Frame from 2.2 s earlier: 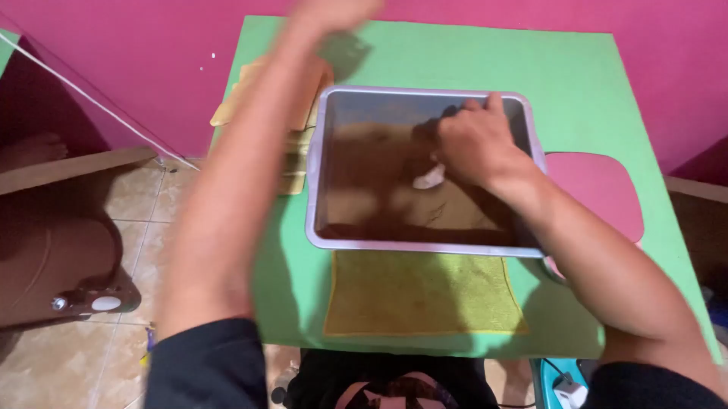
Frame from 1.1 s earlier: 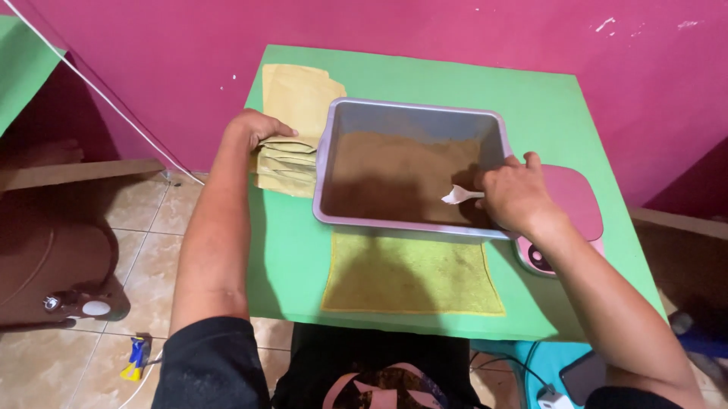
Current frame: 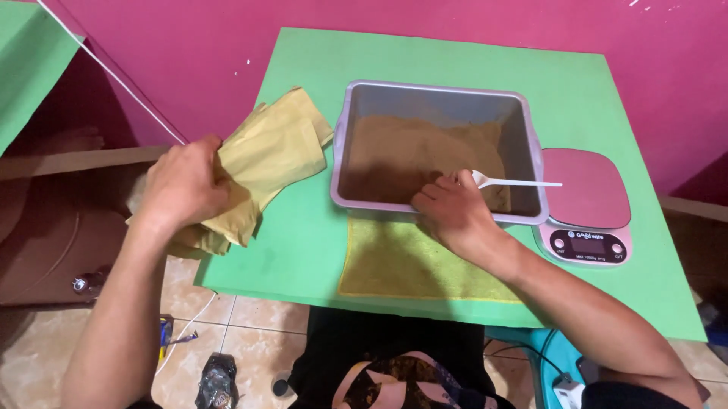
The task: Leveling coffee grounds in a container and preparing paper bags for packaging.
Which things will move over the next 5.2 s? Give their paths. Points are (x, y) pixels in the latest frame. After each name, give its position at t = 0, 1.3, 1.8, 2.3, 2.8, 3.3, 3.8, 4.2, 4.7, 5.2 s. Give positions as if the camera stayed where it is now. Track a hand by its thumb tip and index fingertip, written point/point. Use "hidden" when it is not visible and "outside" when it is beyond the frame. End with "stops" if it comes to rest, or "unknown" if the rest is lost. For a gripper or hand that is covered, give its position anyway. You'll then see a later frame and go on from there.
gray plastic tub of coffee grounds: (438, 151) (432, 99) stops
stack of tan paper bags: (250, 170) (316, 199) (410, 201) (414, 208) (405, 201) (415, 202) (417, 204) (418, 207) (420, 210) (414, 216)
left hand: (227, 188)/(222, 163) (284, 213)/(289, 202) (382, 202)/(413, 190) (374, 227)/(378, 190) (369, 222)/(300, 138) (382, 229)/(367, 181) (390, 225)/(380, 190) (385, 228)/(383, 203) (385, 229)/(392, 205) (365, 225)/(385, 204)
right hand: (416, 217)/(427, 210) (420, 154)/(419, 134) (457, 227)/(526, 127) (440, 226)/(446, 203) (440, 224)/(447, 201) (436, 221)/(447, 197) (457, 197)/(461, 200) (444, 220)/(447, 209) (451, 238)/(445, 221) (459, 249)/(438, 216)

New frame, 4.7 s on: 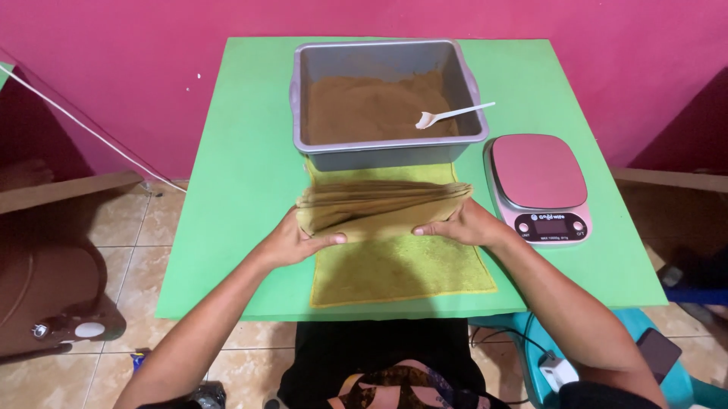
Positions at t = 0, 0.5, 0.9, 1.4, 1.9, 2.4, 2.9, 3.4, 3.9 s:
stack of tan paper bags: (382, 210) (376, 217) (384, 203) (382, 212) (379, 219) (381, 219) (375, 252) (271, 245) (201, 186)
left hand: (348, 234)/(352, 209) (327, 232)/(347, 208) (341, 231)/(348, 200) (327, 188)/(325, 193) (310, 179)/(316, 201) (308, 178)/(319, 194) (302, 218)/(313, 214) (177, 236)/(211, 230) (119, 203)/(152, 183)
right hand: (418, 234)/(410, 219) (426, 245)/(401, 214) (435, 202)/(418, 170) (414, 195)/(422, 188) (456, 164)/(428, 185) (406, 204)/(407, 183) (418, 212)/(407, 206) (361, 201)/(355, 175) (393, 171)/(387, 141)

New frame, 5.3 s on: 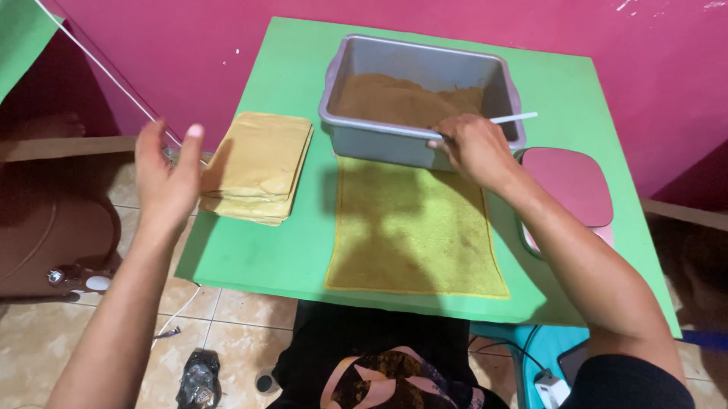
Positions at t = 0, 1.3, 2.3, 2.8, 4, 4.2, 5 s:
gray plastic tub of coffee grounds: (421, 100) (422, 125) stops
white plastic spoon: (500, 119) (433, 123) (407, 102) (397, 89) (397, 130) (405, 109) (426, 126)
left hand: (198, 130)/(163, 125) (429, 48)/(414, 52) (412, 41)/(398, 62) (403, 15)/(408, 35) (399, 44)/(394, 56) (399, 45)/(393, 57) (402, 45)/(393, 62)
right hand: (436, 146)/(439, 146) (427, 124)/(426, 130) (407, 110)/(407, 107) (425, 93)/(384, 101) (387, 147)/(395, 147) (418, 109)/(402, 112) (425, 123)/(417, 135)

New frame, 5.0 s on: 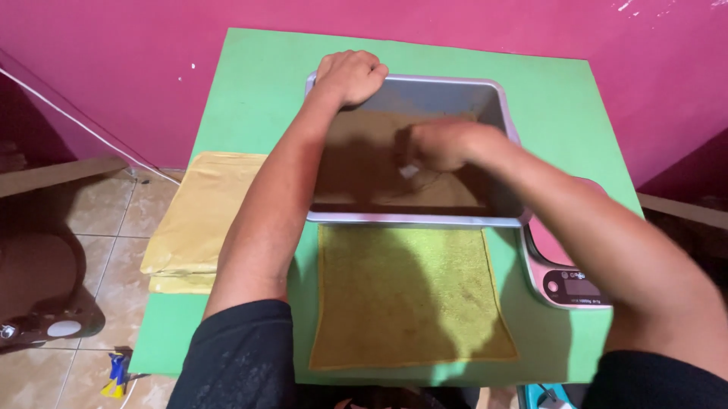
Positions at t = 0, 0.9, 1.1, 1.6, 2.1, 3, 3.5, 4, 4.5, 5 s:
white plastic spoon: (413, 169) (452, 149) (454, 178) (485, 162) (483, 139) (480, 130) (474, 120) (463, 104) (461, 127) (475, 137)
left hand: (379, 67)/(369, 85) (395, 63)/(366, 91) stops
right hand: (411, 163)/(403, 174) (470, 150)/(464, 140) (465, 167)/(459, 169) (504, 143)/(507, 153) (494, 122)/(488, 119) (512, 119)/(500, 124) (495, 107)/(491, 114) (485, 100)/(485, 101) (478, 120)/(476, 118) (496, 133)/(486, 127)

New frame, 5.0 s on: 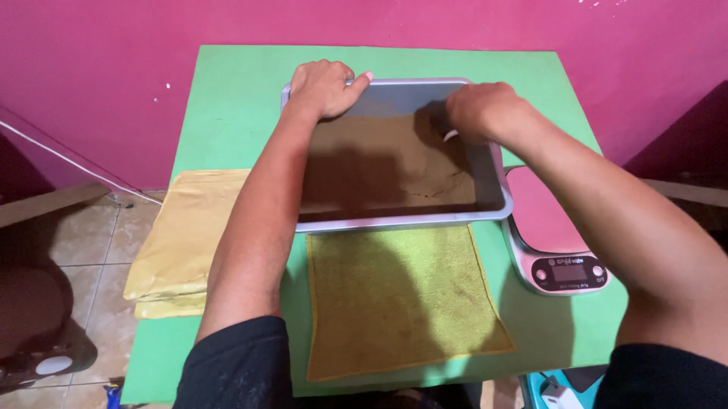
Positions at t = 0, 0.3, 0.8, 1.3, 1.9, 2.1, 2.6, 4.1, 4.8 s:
white plastic spoon: (453, 134) (449, 127) (457, 135) (461, 141) (472, 132) (475, 156) hidden (470, 141) (453, 134)
right hand: (472, 129)/(463, 124) (475, 123)/(470, 121) (496, 119)/(485, 126) (494, 128)/(496, 141) (518, 125)/(478, 132) (515, 149)/(483, 168) (487, 177)/(498, 179) (471, 120)/(481, 115) (445, 115)/(461, 112)

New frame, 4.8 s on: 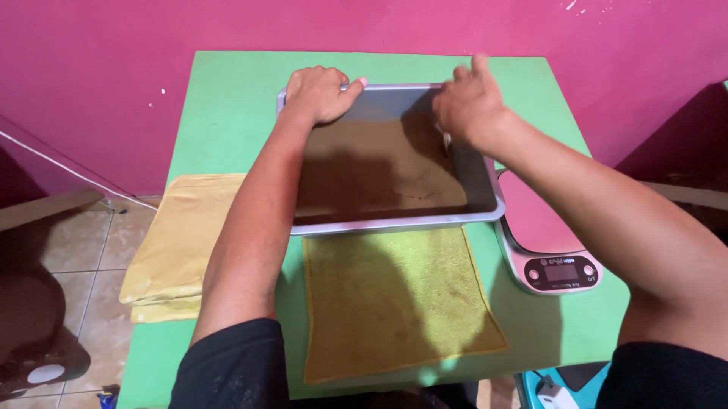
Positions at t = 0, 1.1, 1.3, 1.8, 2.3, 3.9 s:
white plastic spoon: (447, 137) (386, 119) (391, 121) (344, 133) (329, 109) (384, 141)
left hand: (362, 79)/(335, 105) (350, 78)/(346, 88) (347, 79)/(344, 95) (332, 67)/(341, 70) (333, 54)/(345, 68) unknown
right hand: (438, 119)/(454, 116) (399, 114)/(400, 118) (399, 108)/(401, 114) (347, 128)/(349, 132) (338, 108)/(342, 109) (397, 129)/(388, 133)

